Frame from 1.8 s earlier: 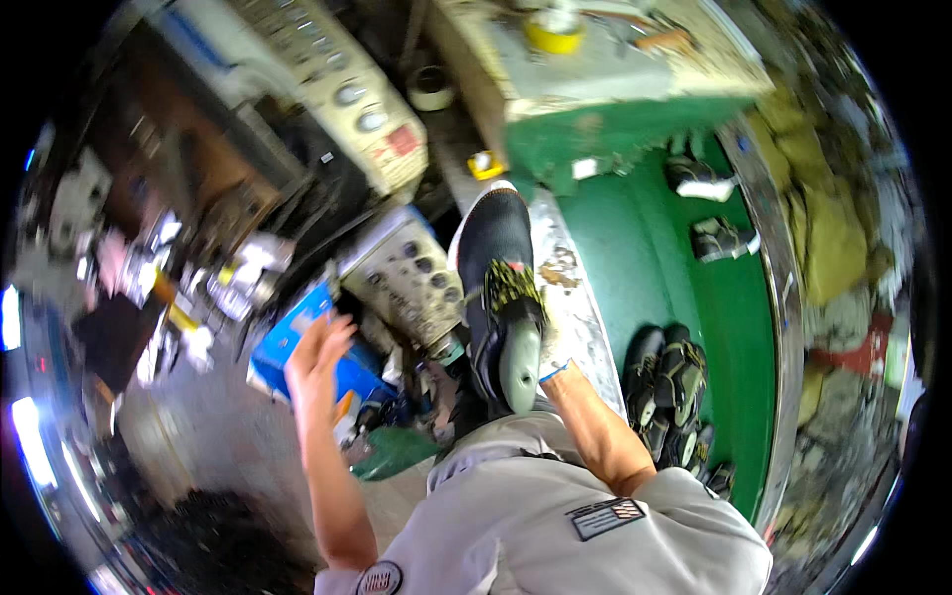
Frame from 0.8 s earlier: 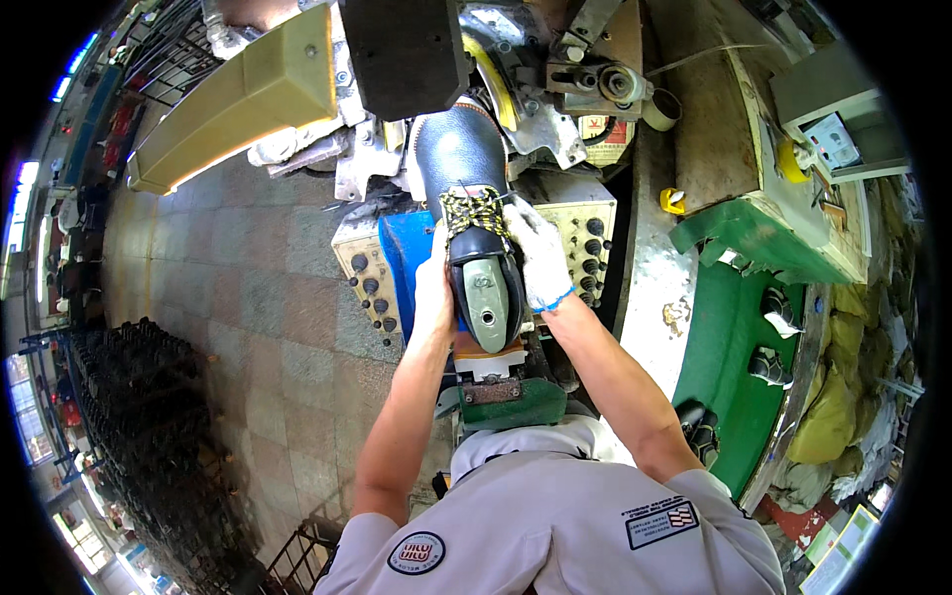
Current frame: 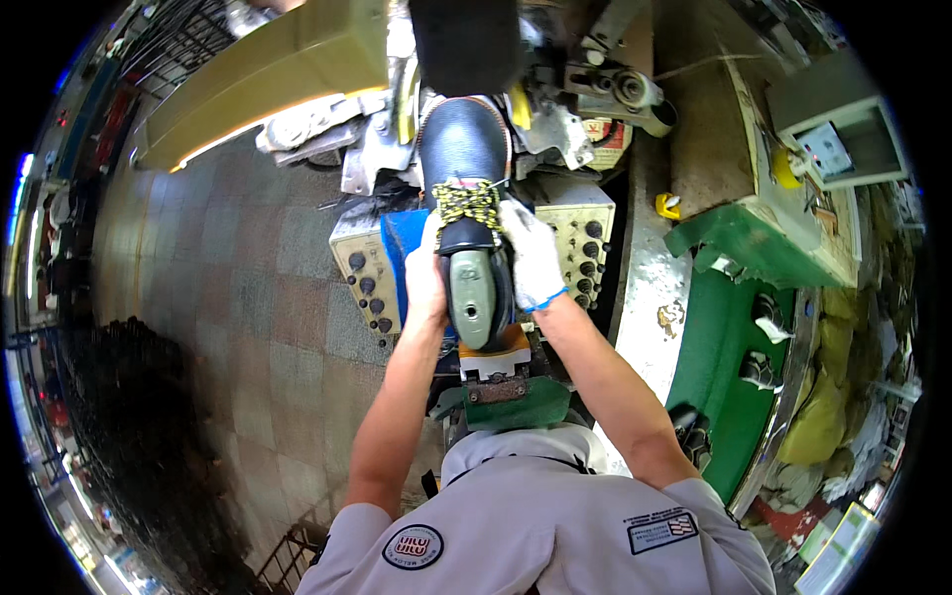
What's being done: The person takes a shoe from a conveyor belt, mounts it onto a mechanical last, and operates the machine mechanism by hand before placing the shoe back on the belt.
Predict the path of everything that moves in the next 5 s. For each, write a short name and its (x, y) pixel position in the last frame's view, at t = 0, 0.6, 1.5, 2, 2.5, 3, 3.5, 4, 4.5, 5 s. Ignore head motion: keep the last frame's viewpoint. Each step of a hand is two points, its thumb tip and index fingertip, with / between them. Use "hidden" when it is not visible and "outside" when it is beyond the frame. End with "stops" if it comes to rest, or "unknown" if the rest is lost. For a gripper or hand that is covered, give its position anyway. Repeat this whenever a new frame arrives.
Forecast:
black shoe with orange-stitched edge: (467, 220) (493, 211) (481, 211) (485, 223) (493, 220) (480, 209) (474, 228) (480, 247) stops
black shoe with white underside: hidden hidden hidden hidden hidden hidden (437, 392) (445, 389) (445, 390) (535, 365)
left hand: (433, 217)/(466, 218) (432, 215)/(462, 211) (439, 218)/(462, 213) (425, 212)/(458, 216) (441, 216)/(472, 219) (452, 226)/(454, 203) (434, 232)/(451, 231) (468, 361)/(462, 347) (452, 387)/(437, 383) (513, 443)/(458, 405)
right hand: (506, 202)/(497, 193) (505, 197)/(491, 192) (508, 199)/(487, 211) (503, 201)/(481, 200) (512, 193)/(495, 206) (510, 199)/(488, 210) (525, 205)/(510, 213) (619, 310)/(608, 301) (606, 303)/(587, 283) (572, 439)/(569, 320)

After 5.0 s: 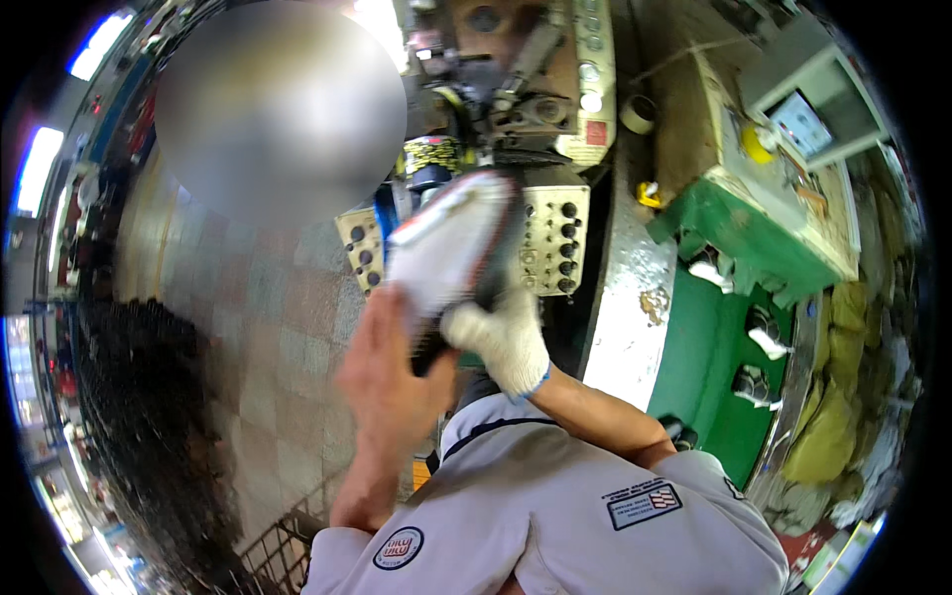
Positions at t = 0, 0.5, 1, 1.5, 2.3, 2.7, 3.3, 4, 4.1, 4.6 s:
black shoe with orange-stitched edge: (431, 161) (409, 192) (514, 253) (614, 316) (703, 437) (691, 447) stops
black shoe with white underside: (451, 260) (662, 373) (672, 420) stops
black shoe with blue edge and yellow laces: (756, 387) (756, 387) (756, 387) (756, 387) (756, 387) (754, 394) (737, 365) (502, 239) (469, 220) (433, 185)
left hand: (443, 348)/(390, 295) (449, 212)/(407, 195) (441, 294)/(502, 273) (575, 284)/(590, 255) (637, 329)/(631, 324) (593, 330)/(585, 326) (641, 310)/(639, 302) (457, 201)/(455, 199) (416, 199)/(411, 187) (398, 192)/(422, 187)
right hand: (468, 309)/(484, 229) (673, 334)/(670, 338) (641, 262)/(574, 223) (629, 323)/(644, 261) (714, 401)/(719, 419) (736, 395)/(728, 410) (731, 390)/(727, 367) (538, 228)/(525, 215) (502, 207)/(490, 199) (461, 169)/(457, 157)

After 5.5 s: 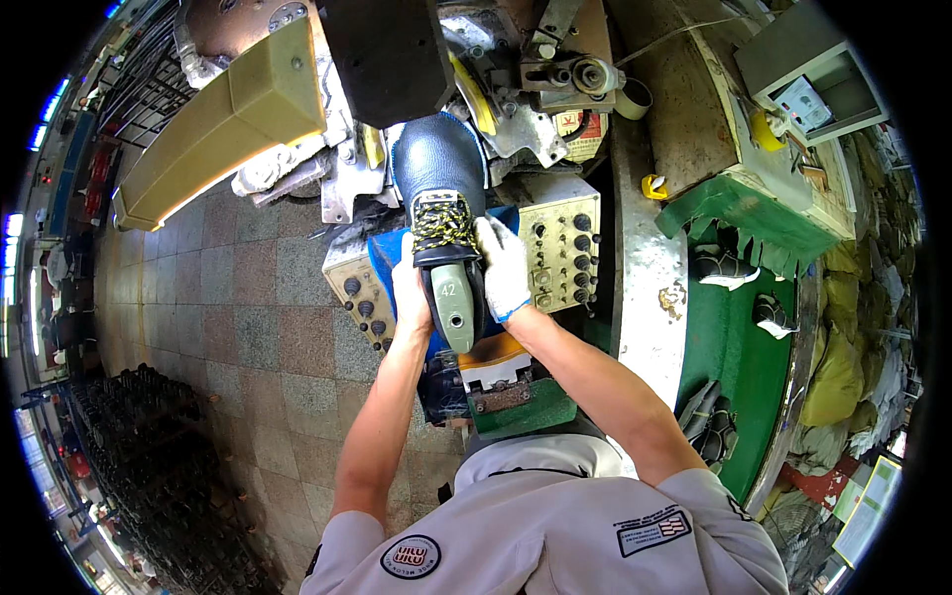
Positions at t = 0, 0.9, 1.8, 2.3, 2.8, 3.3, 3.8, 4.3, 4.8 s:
black shoe with blue edge and yellow laces: (445, 231) (452, 231) (450, 236) (446, 231) (440, 222) (411, 280) (415, 278) (430, 229) (445, 398)
black shoe with blue edge and yellow laces: (723, 268) (723, 268) (723, 268) (723, 268) (723, 268) (720, 278) (744, 289) (613, 310) (531, 308)
left hand: (418, 244)/(437, 232) (409, 237)/(448, 229) (409, 235)/(447, 231) (414, 240)/(435, 233) (480, 282)/(433, 251) (425, 285)/(382, 258) (443, 293)/(398, 269) (477, 285)/(415, 256) (416, 294)/(395, 248)
right hand: (479, 222)/(470, 214) (481, 217)/(476, 211) (478, 219)/(471, 218) (485, 216)/(476, 211) (657, 305)/(653, 295) (712, 280)/(705, 297) (728, 306)/(713, 287) (647, 295)/(611, 284) (568, 280)/(532, 271)

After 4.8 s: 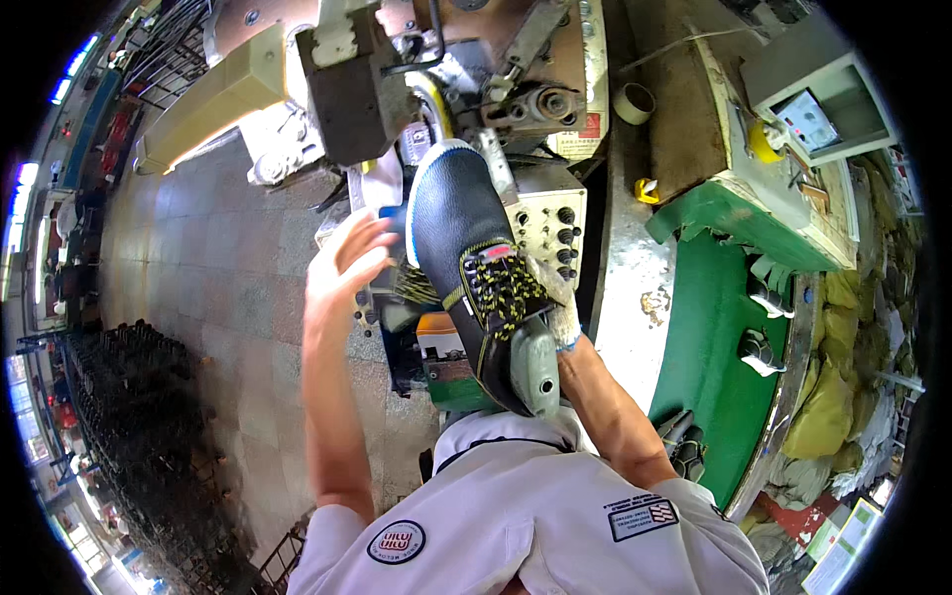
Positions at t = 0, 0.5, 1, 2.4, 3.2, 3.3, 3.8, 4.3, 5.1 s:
black shoe with blue edge and yellow laces: (405, 305) (405, 305) (405, 305) (405, 305) (405, 305) (405, 305) (438, 325) (384, 340) (695, 394)
black shoe with blue edge and yellow laces: (483, 275) (437, 206) (427, 205) (423, 197) (428, 208) (439, 225) (436, 234) stops
left hand: (382, 252)/(373, 213) (381, 187)/(374, 170) (398, 214)/(427, 203) (394, 192)/(431, 202) (407, 201)/(435, 208) (407, 216)/(425, 217) (451, 339)/(429, 307) (358, 375)/(369, 359) (724, 358)/(716, 345)
right hand: (526, 256)/(497, 246) (475, 181)/(463, 175) (461, 187)/(466, 162) (467, 183)/(449, 191) (482, 184)/(466, 198) (491, 191)/(480, 200) (602, 289)/(586, 281) (548, 312)/(497, 272) (697, 383)/(715, 346)

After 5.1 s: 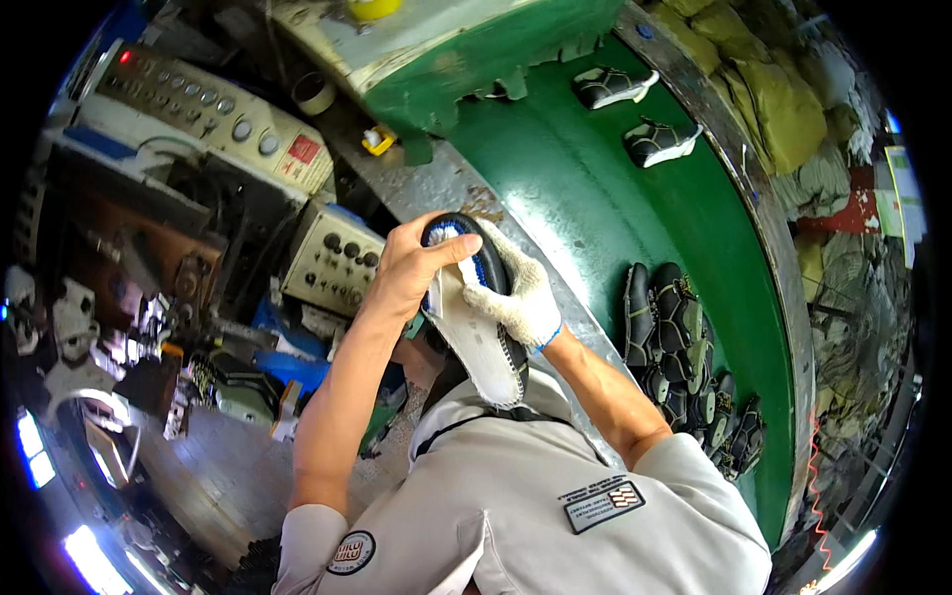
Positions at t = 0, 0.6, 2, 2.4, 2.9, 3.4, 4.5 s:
black shoe with blue edge and yellow laces: (473, 308) (622, 248) (614, 271) stops
black shoe with blue edge and yellow laces: (660, 143) (660, 143) (355, 301) (283, 357) (239, 357) (240, 357) (245, 352)
left hand: (472, 242)/(469, 230) (497, 256)/(485, 244) (273, 312)/(271, 306) (217, 366)/(220, 358) (219, 377)/(206, 364) (216, 377)/(230, 355) (220, 366)/(232, 345)
right hand: (467, 296)/(478, 226) (606, 209)/(634, 208) (368, 283)/(352, 288) (264, 343)/(262, 344) (212, 351)/(217, 333) (218, 345)/(222, 339) (227, 337)/(234, 341)

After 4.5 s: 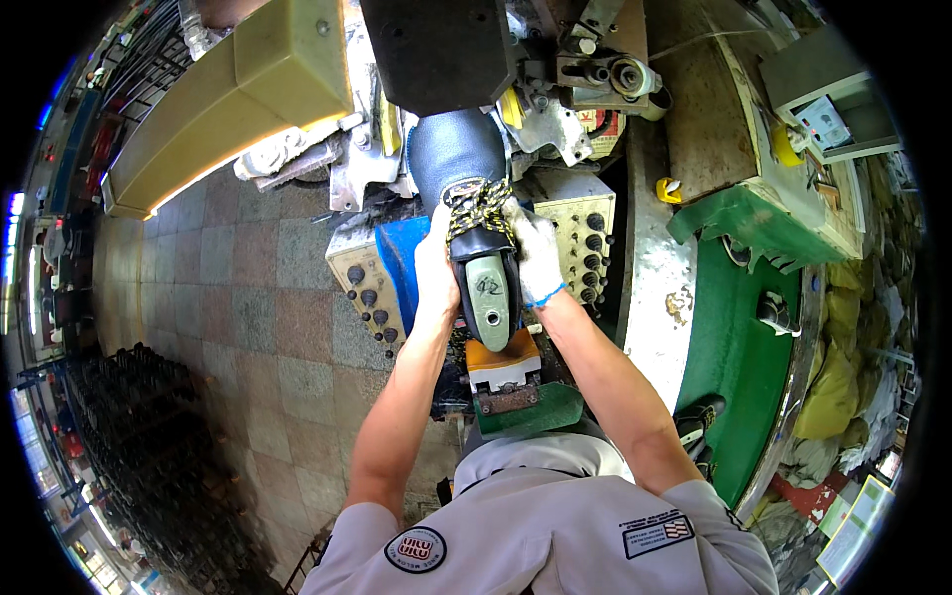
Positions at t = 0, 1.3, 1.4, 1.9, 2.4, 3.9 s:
black shoe with blue edge and yellow laces: hidden (467, 312) (459, 323) (508, 402) (666, 393) (699, 431)
black shoe with blue edge and yellow laces: (472, 226) (511, 245) (511, 245) (511, 245) (511, 245) hidden
black shoe with orange-stitched edge: (776, 312) (776, 312) (776, 312) (776, 312) (776, 312) (778, 334)
left hand: (437, 209)/(470, 205) (479, 340)/(442, 324) (472, 351)/(447, 333) (446, 427)/(467, 393) (721, 348)/(712, 335) (633, 388)/(626, 383)
right hand: (505, 201)/(485, 207) (637, 317)/(627, 305) (638, 310)/(624, 297) (572, 357)/(528, 314) (711, 388)/(713, 337) (769, 340)/(766, 333)

